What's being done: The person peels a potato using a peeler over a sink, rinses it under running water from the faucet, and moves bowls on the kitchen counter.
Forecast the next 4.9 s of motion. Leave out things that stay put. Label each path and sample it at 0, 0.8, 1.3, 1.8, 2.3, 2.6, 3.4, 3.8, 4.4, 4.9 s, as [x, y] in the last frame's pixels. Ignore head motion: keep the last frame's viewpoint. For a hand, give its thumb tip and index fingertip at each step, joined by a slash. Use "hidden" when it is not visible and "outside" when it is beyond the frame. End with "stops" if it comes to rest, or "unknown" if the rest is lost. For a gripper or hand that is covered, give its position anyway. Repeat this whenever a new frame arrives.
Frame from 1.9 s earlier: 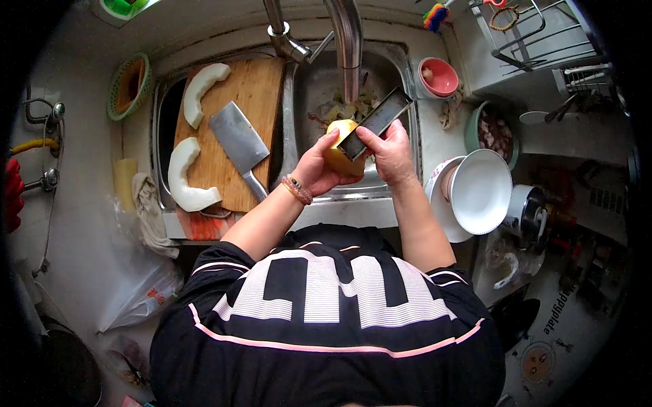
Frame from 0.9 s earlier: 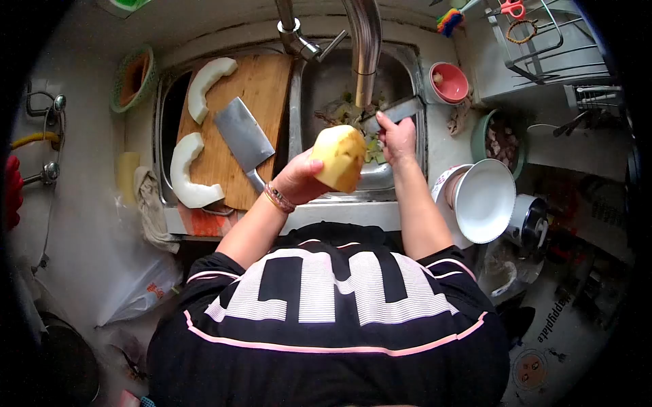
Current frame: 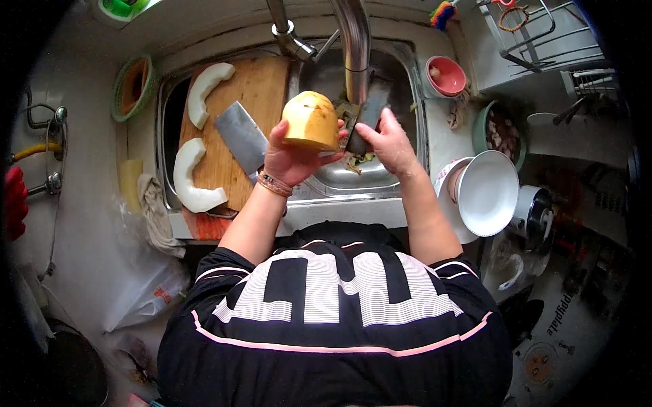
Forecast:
yellow potato: [310, 121] [323, 115] [320, 116] [308, 116] [313, 114] [313, 111] [311, 104] [312, 87] [310, 99] [306, 127]
flat metal peeler: [369, 115] [347, 150] [338, 152] [332, 150] [330, 150] [330, 146] [344, 126] [349, 106] [343, 129] [312, 45]
metal faucet lever: [326, 46] [326, 46] [326, 46] [326, 46] [326, 46] [326, 46] [323, 49] [323, 46] [323, 46] [310, 48]
left hand: [283, 117]/[328, 107] [310, 118]/[329, 104] [317, 123]/[323, 101] [306, 123]/[313, 103] [316, 123]/[314, 98] unknown
right hand: [357, 126]/[359, 115] [354, 167]/[354, 158] [349, 166]/[351, 161] [357, 133]/[355, 127] [342, 162]/[341, 156] [341, 158]/[343, 154] [332, 56]/[336, 43] [347, 93]/[345, 90] [337, 120]/[333, 114] [336, 44]/[332, 42]

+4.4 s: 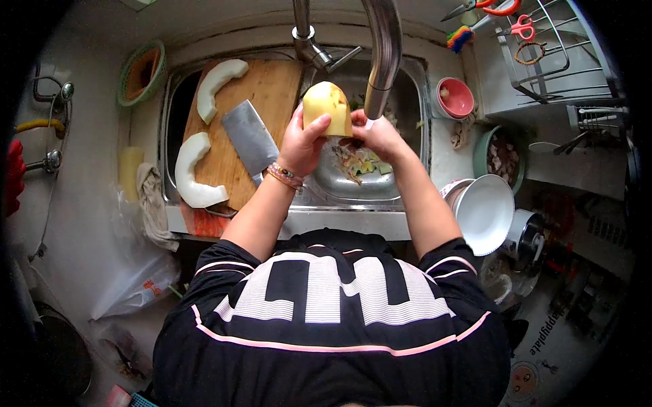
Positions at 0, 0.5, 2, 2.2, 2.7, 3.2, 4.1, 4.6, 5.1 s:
yellow potato: [327, 109] [321, 136] [346, 174] [344, 165] [340, 159] [335, 150] [341, 168] [342, 161] [335, 159]
flat metal peeler: [352, 140] [330, 53] [411, 122] [389, 131] [409, 124] [373, 139] [380, 126] [392, 120] [408, 118]
metal faucet lever: [345, 58] [332, 58] [347, 57] stops
left hand: [327, 116]/[329, 99] [296, 129]/[332, 121] [348, 199]/[353, 151] [352, 185]/[353, 147] [325, 146]/[349, 147] [330, 143]/[351, 144] [341, 177]/[353, 160] [346, 170]/[350, 149] [329, 165]/[347, 150]
right hand: [348, 131]/[345, 125] [354, 55]/[350, 53] [398, 126]/[403, 129] [375, 141]/[377, 134] [392, 129]/[395, 133] [358, 152]/[359, 144] [368, 134]/[371, 133] [379, 132]/[380, 128] [391, 126]/[395, 127]

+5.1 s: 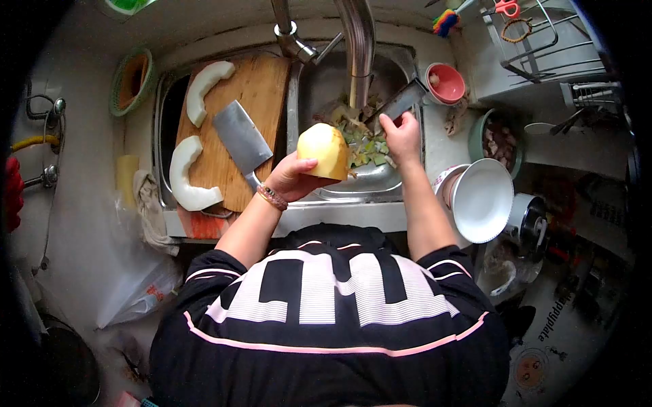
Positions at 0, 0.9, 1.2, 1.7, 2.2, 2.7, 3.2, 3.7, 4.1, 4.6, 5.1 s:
yellow potato: [323, 152] [321, 139] [326, 143] [341, 159] [340, 172] [334, 156] [334, 146] [330, 148] [335, 169] [323, 136] [326, 146]
flat metal peeler: [396, 106] [392, 112] [407, 108] [398, 111] [394, 110] [395, 108] [402, 112] [369, 130] [387, 111] [368, 130] [366, 129]
left hand: [316, 159]/[335, 142] [305, 144]/[340, 126] [314, 148]/[341, 131] [341, 168]/[349, 139] [340, 185]/[348, 148] [329, 162]/[345, 133] [321, 139]/[340, 135] [330, 138]/[343, 133] [329, 158]/[345, 147] [323, 130]/[324, 126] [323, 147]/[339, 141]
right hand: [380, 115]/[384, 117] [374, 125]/[377, 119] [389, 114]/[391, 111] [387, 113]/[391, 118] [376, 119]/[379, 118] [376, 118]/[379, 115] [389, 120]/[391, 116] [355, 146]/[355, 135] [372, 118]/[376, 122] [353, 139]/[356, 138] [355, 144]/[354, 136]

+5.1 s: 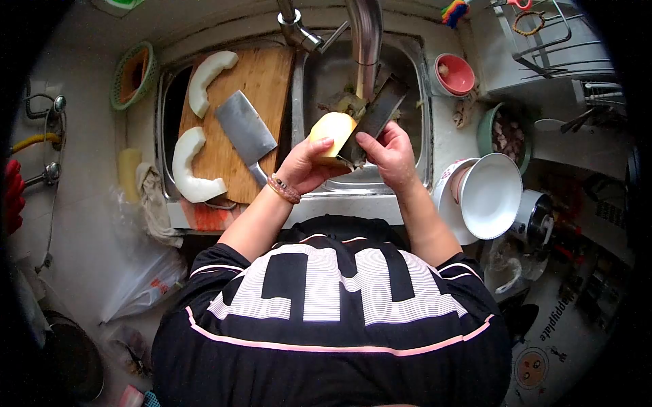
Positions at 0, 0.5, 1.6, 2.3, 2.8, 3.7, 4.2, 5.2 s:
yellow potato: [331, 136] [346, 159] [323, 126] [340, 139] [344, 147] [335, 141] [339, 139] [337, 159]
flat metal peeler: [373, 120] [412, 111] [401, 114] [385, 110] [381, 116] [375, 114] [404, 109] [415, 107]
left hand: [328, 138]/[345, 131] [325, 161]/[357, 144] [300, 117]/[334, 110] [335, 129]/[349, 125] [344, 142]/[357, 133] [325, 137]/[348, 131] [319, 130]/[347, 128] [310, 147]/[356, 143]
right hand: [361, 135]/[360, 127] [395, 113]/[400, 116] [379, 126]/[383, 121] [375, 124]/[372, 115] [373, 128]/[370, 121] [368, 126]/[365, 116] [392, 117]/[390, 107] [402, 106]/[406, 106]

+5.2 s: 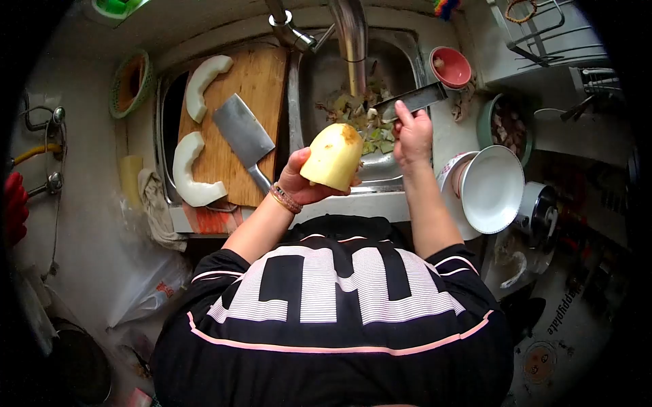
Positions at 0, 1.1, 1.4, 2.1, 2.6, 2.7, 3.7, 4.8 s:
yellow potato: [332, 158] [327, 162] [337, 163] [331, 143] [336, 143] [337, 144] [334, 143] [330, 142]
flat metal peeler: [411, 102] [400, 106] [388, 104] [371, 125] [393, 118] [389, 120] [370, 111] [322, 44]
left hand: [305, 147]/[352, 141] [298, 152]/[350, 148] [320, 156]/[351, 147] [328, 146]/[339, 130] [332, 154]/[334, 122] [335, 156]/[335, 122] [348, 166]/[338, 127] [342, 160]/[330, 128]
right hand: [397, 102]/[401, 102] [384, 107]/[386, 109] [374, 109]/[375, 110] [360, 136]/[360, 126] [388, 119]/[382, 111] [384, 118]/[377, 109] [361, 112]/[363, 108] [346, 41]/[340, 38]

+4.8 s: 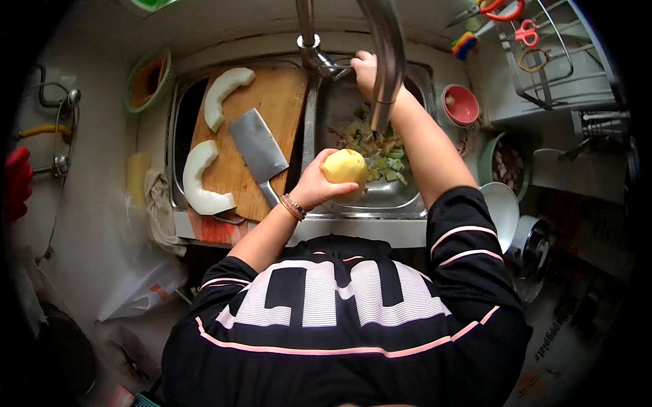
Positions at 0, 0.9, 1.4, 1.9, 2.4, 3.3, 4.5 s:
yellow potato: [344, 169] [364, 167] [365, 171] [361, 161] [384, 158] [389, 157] [364, 155]
flat metal peeler: [343, 71] [390, 139] [406, 167] [398, 150] [416, 147] [432, 147] [444, 147]
left hand: [355, 187]/[345, 155] [372, 180]/[370, 147] [370, 186]/[368, 153] [367, 179]/[361, 144] [377, 135]/[380, 138] [383, 133]/[398, 145] [367, 147]/[362, 134]
right hand: [367, 71]/[361, 67] [375, 142]/[368, 135] [391, 162]/[389, 157] [390, 149]/[391, 139] [413, 144]/[406, 133] [427, 142]/[426, 132] [434, 146]/[441, 136]

